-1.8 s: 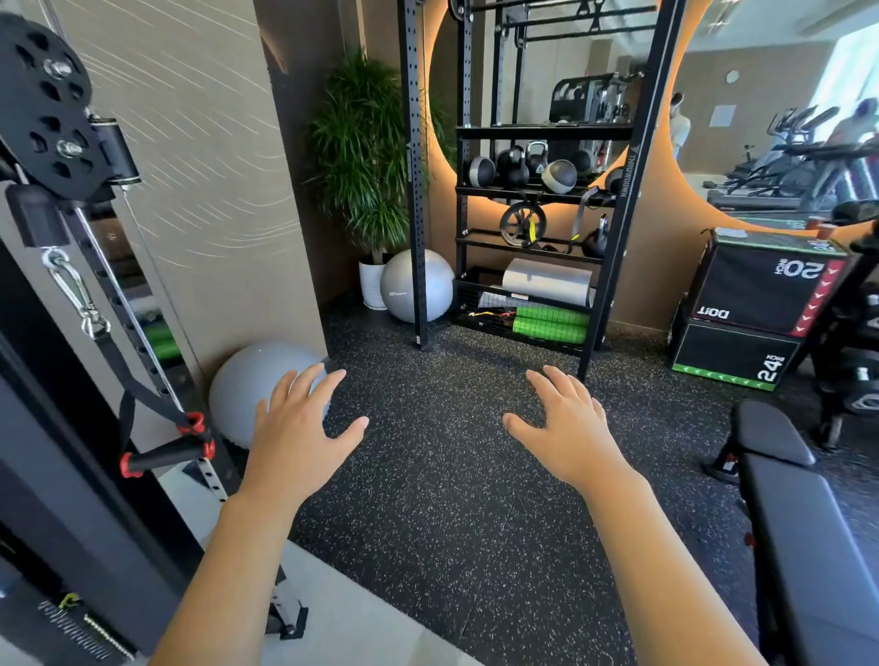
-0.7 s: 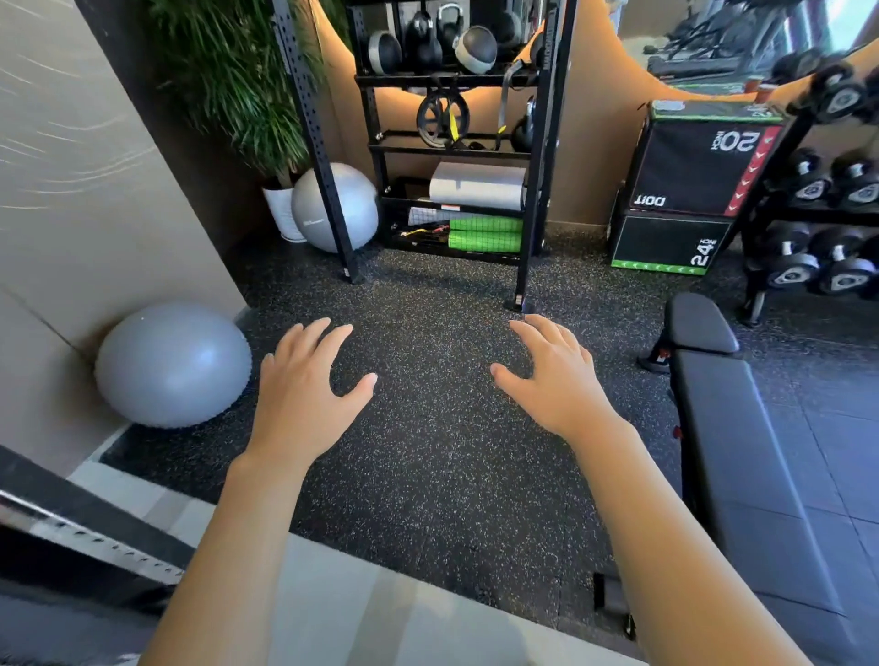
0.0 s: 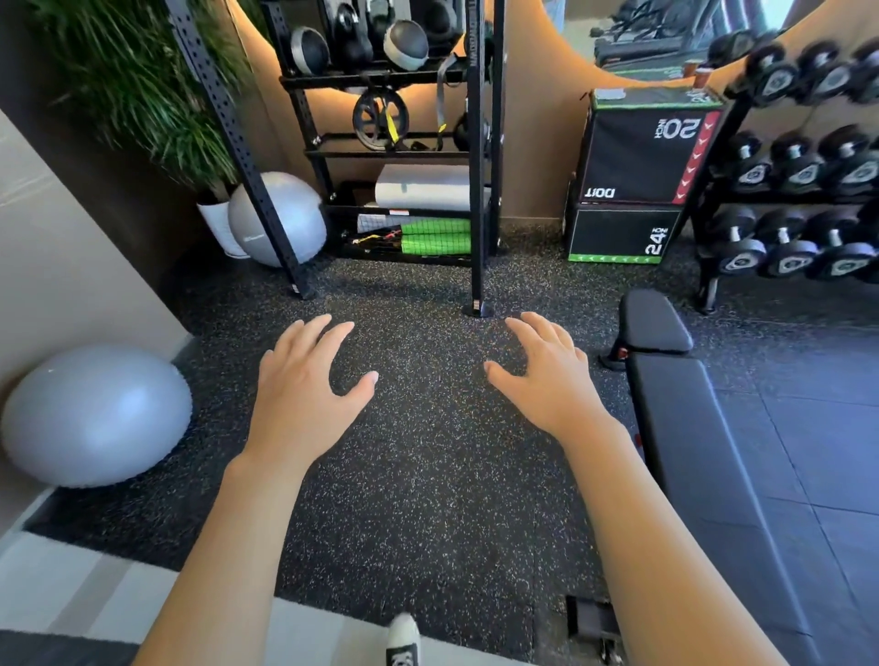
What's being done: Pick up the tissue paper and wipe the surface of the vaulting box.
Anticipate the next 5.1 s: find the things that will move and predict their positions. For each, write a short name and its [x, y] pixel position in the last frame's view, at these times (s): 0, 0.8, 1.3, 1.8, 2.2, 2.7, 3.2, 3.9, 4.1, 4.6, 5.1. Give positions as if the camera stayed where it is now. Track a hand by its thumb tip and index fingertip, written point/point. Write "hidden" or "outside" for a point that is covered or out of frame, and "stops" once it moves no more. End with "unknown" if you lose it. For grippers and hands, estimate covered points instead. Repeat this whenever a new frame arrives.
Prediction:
left hand: [371, 370]/[348, 322] [334, 235]/[326, 206] [389, 207]/[383, 182] [500, 163]/[494, 143] [528, 142]/[523, 125] [530, 108]/[527, 93] [545, 100]/[544, 88] [609, 73]/[604, 66] [612, 72]/[608, 62] [603, 62]/[602, 52] [604, 57]/[602, 50]
right hand: [487, 359]/[510, 314] [408, 245]/[433, 219] [452, 218]/[475, 197] [554, 176]/[575, 159] [574, 155]/[592, 142] [568, 117]/[586, 106] [584, 110]/[601, 101] [644, 82]/[657, 74] [646, 81]/[658, 73] [633, 68]/[645, 62] [632, 62]/[642, 58]

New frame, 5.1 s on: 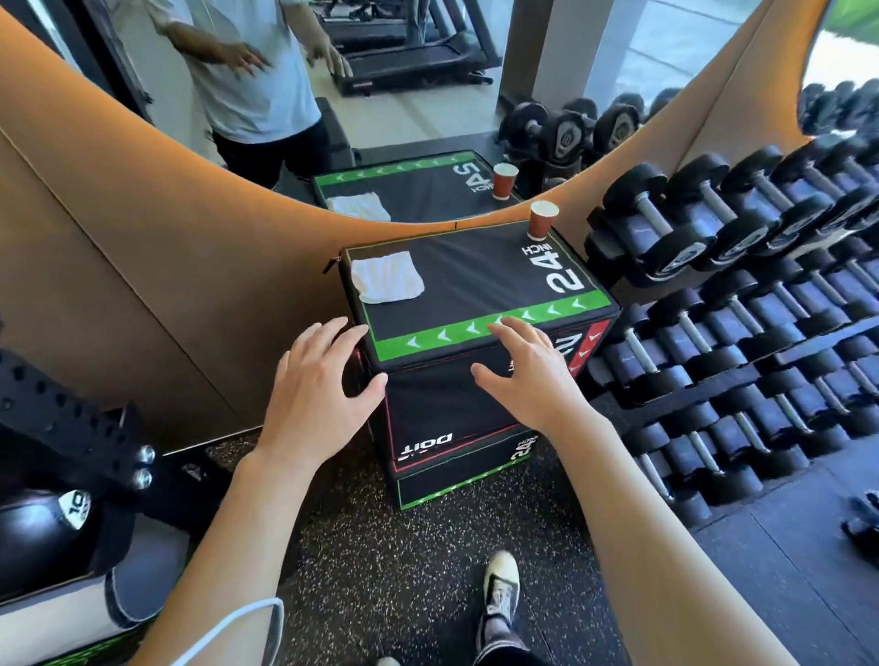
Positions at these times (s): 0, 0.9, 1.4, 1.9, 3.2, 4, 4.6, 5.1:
white tissue paper: [387, 277] [387, 277] [387, 277] [381, 277] [452, 305] [459, 307] [485, 305] [522, 331]
left hand: [378, 373]/[360, 326] [397, 290]/[380, 265] [361, 293]/[353, 271] [368, 303]/[370, 287] [420, 332]/[421, 317] [427, 330]/[424, 317] [455, 307]/[453, 291] [471, 316]/[482, 298]
right hand: [475, 364]/[491, 323] [446, 277]/[445, 255] [383, 281]/[385, 268] [386, 286]/[387, 281] [434, 317]/[440, 295] [449, 307]/[455, 297] [481, 300]/[495, 305] [519, 324]/[532, 339]

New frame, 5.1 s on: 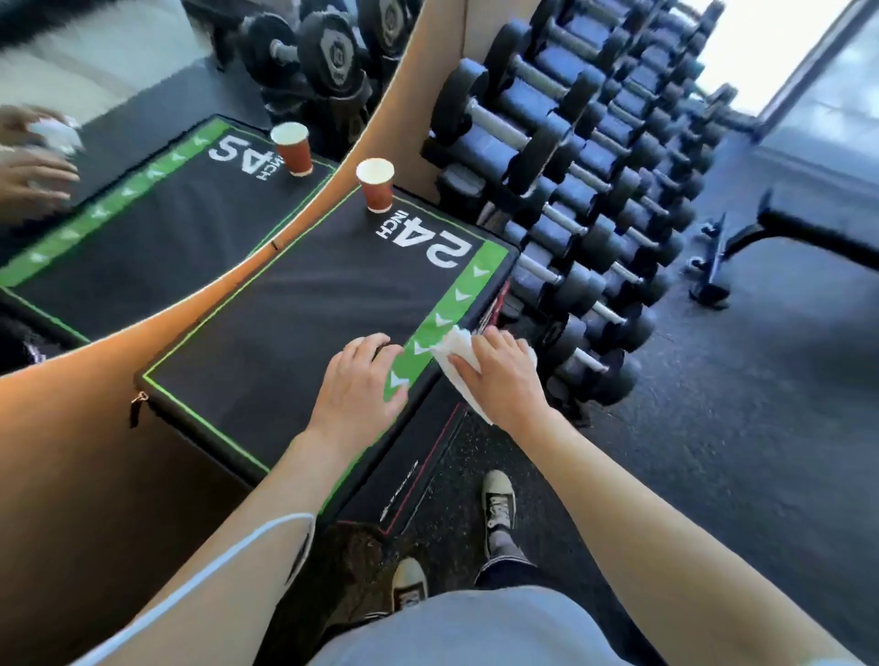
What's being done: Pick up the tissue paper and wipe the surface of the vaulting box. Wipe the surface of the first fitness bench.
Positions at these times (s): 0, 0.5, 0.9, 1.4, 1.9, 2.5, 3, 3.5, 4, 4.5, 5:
white tissue paper: [463, 360] [672, 468] outside outside outside outside outside outside outside [780, 637] outside
left hand: [400, 387]/[395, 353] [591, 461]/[595, 417] [835, 624]/[839, 566] outside outside outside outside outside outside/[799, 661] outside/[739, 624] outside/[737, 624]
right hand: [458, 356]/[482, 364] [669, 459]/[686, 479] outside outside outside outside outside outside outside [774, 632]/[785, 639] outside

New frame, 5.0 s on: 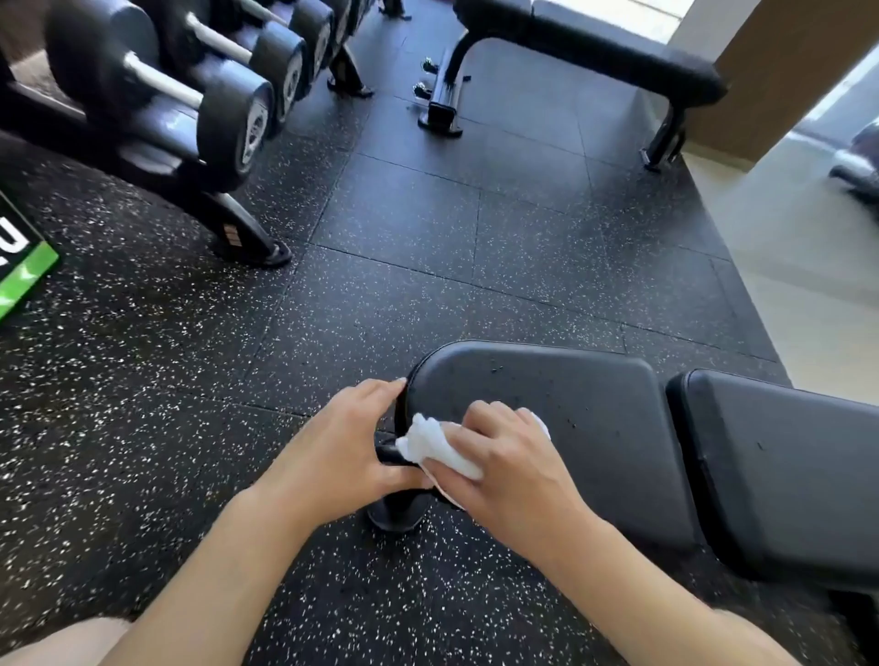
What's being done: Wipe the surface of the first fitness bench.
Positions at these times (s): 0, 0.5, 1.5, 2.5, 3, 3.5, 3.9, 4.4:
white tissue paper: [439, 446] [443, 375] [481, 345] [577, 343] [607, 347] [567, 366] [481, 459] [485, 463]
left hand: [436, 479]/[406, 371] [429, 468]/[414, 369] [416, 393]/[422, 354] [445, 379]/[451, 342] [448, 387]/[456, 346] [443, 383]/[457, 348] [445, 385]/[462, 355] [454, 396]/[473, 370]
right hand: [430, 457]/[445, 452] [441, 372]/[461, 384] [472, 336]/[495, 365] [573, 327]/[585, 349] [605, 334]/[613, 349] [567, 359]/[577, 370] [481, 453]/[503, 465] [479, 460]/[497, 464]

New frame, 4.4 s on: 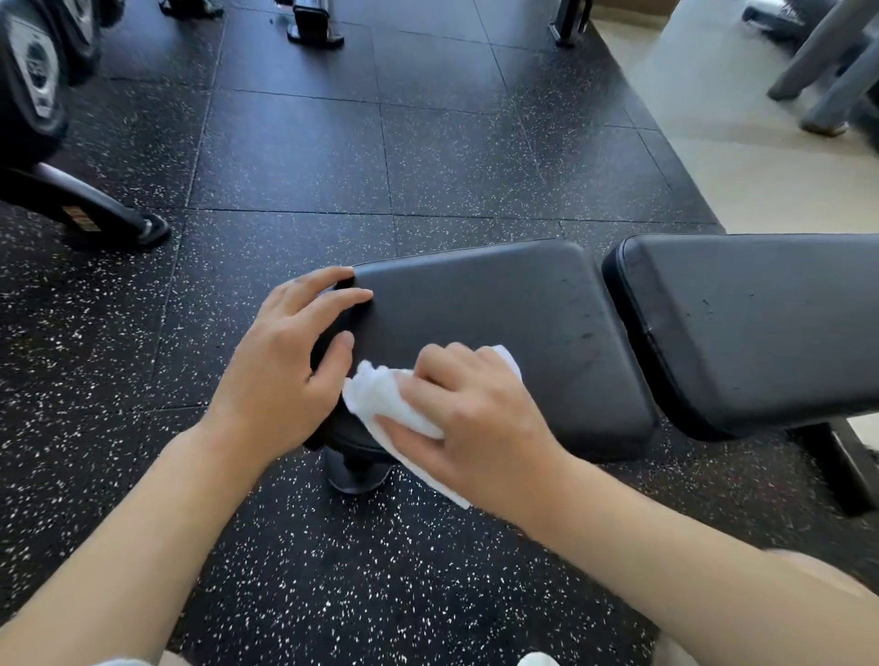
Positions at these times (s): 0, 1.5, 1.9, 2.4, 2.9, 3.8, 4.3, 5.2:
white tissue paper: [391, 405] [523, 375] [591, 274] [564, 280] [591, 374] [544, 333] [506, 246] [450, 281]
left hand: [344, 336]/[365, 299] [461, 353]/[472, 323] [471, 359]/[484, 330] [431, 362]/[449, 342] [432, 355]/[450, 339] [423, 359]/[443, 342] [398, 349]/[419, 330] [333, 345]/[353, 328]
right hand: [380, 404]/[409, 401] [516, 374]/[536, 383] [585, 269]/[593, 287] [558, 283]/[570, 302] [585, 373]/[583, 366] [540, 338]/[556, 355] [496, 239]/[506, 261] [441, 283]/[457, 293]

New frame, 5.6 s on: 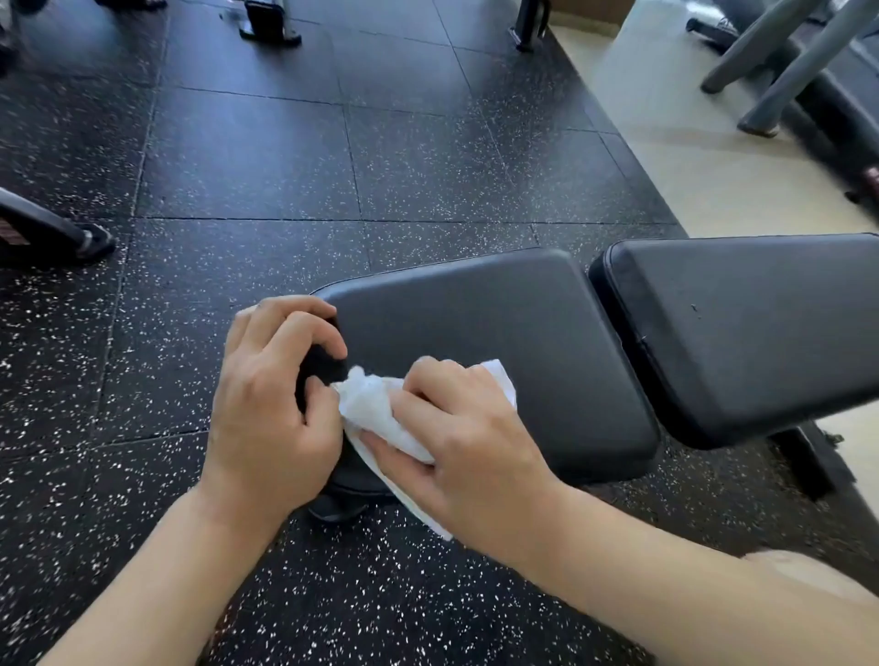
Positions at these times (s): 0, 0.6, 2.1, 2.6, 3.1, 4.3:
white tissue paper: [385, 415] [394, 334] [510, 239] [411, 258] [416, 259] [244, 396]
left hand: [307, 378]/[334, 354] [333, 354]/[344, 336] [383, 319]/[343, 283] [381, 319]/[340, 289] [382, 320]/[334, 291] [486, 459]/[444, 388]
right hand: [363, 410]/[399, 423] [378, 339]/[410, 350] [495, 220]/[535, 252] [405, 240]/[436, 268] [406, 246]/[449, 256] [203, 393]/[267, 374]

